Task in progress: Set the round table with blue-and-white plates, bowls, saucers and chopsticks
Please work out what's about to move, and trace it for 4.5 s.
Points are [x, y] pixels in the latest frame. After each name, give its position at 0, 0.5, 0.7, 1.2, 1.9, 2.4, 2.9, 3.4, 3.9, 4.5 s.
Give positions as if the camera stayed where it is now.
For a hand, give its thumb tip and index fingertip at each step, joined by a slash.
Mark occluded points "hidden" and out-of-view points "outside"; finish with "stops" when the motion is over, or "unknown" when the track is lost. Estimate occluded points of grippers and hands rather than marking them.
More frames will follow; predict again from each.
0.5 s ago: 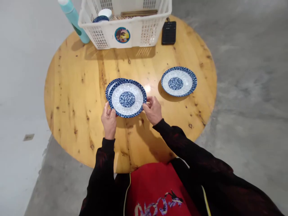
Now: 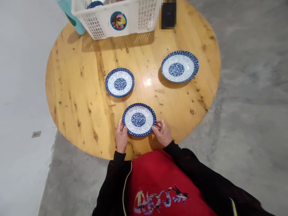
left hand: [127, 125]/[123, 118] [126, 126]/[122, 119] [125, 126]/[121, 120] [126, 126]/[123, 120] [121, 129]/[120, 124] [116, 143]/[116, 140] [123, 170]/[123, 163] [126, 182]/[126, 173] [91, 188]/[94, 178] [83, 165]/[87, 158]
right hand: [151, 126]/[155, 124] [150, 127]/[154, 125] [149, 127]/[153, 125] [150, 126]/[153, 124] [157, 142]/[159, 141] [151, 155]/[151, 154] [154, 168]/[152, 165] [150, 176]/[148, 173] [119, 182]/[118, 182] [115, 170]/[117, 166]

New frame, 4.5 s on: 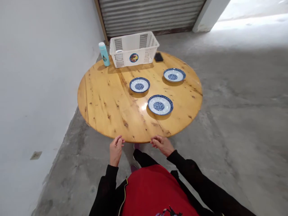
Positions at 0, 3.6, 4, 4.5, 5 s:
blue-and-white plate: [140, 85] [112, 108] stops
left hand: [122, 138]/[122, 137] [106, 105]/[108, 106] [106, 106]/[108, 104] [97, 110]/[99, 110] [98, 112]/[101, 112]
right hand: [152, 141]/[152, 141] [115, 116]/[117, 115] [114, 115]/[117, 116] [116, 118]/[121, 120] [115, 119]/[119, 121]

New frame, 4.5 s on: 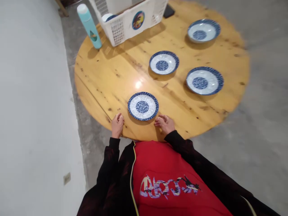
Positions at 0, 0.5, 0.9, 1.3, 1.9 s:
left hand: [122, 116]/[122, 114] [126, 118]/[127, 116] [130, 113]/[132, 114] [127, 112]/[129, 112] [125, 115]/[126, 113]
right hand: [157, 117]/[159, 116] [154, 119]/[156, 118] [150, 116]/[152, 115] [151, 115]/[152, 116] [157, 117]/[157, 119]

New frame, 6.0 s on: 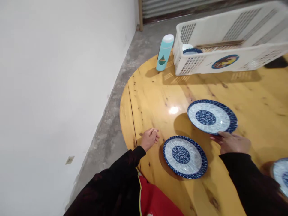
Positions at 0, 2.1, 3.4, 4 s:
blue-and-white plate: [211, 117] [155, 88] stops
left hand: [157, 130]/[159, 133] [144, 89]/[141, 93] [145, 89]/[143, 92] [126, 118]/[128, 118]
right hand: [210, 130]/[218, 133] [154, 102]/[155, 103] [140, 130]/[141, 128] [150, 154]/[150, 153]

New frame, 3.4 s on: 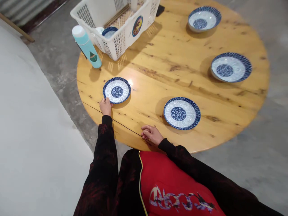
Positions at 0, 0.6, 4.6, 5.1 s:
left hand: [107, 97]/[108, 101] [123, 138]/[123, 135] outside outside
right hand: [143, 133]/[141, 130] [173, 143]/[170, 141] unknown

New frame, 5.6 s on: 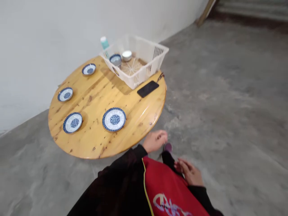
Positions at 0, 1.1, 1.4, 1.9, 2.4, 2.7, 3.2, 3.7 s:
left hand: [165, 139]/[168, 140] [190, 71]/[189, 70] [189, 67]/[188, 67] [188, 69]/[188, 67] [187, 69]/[187, 68] [185, 72]/[184, 70] [162, 81]/[161, 80] [122, 77]/[123, 78]

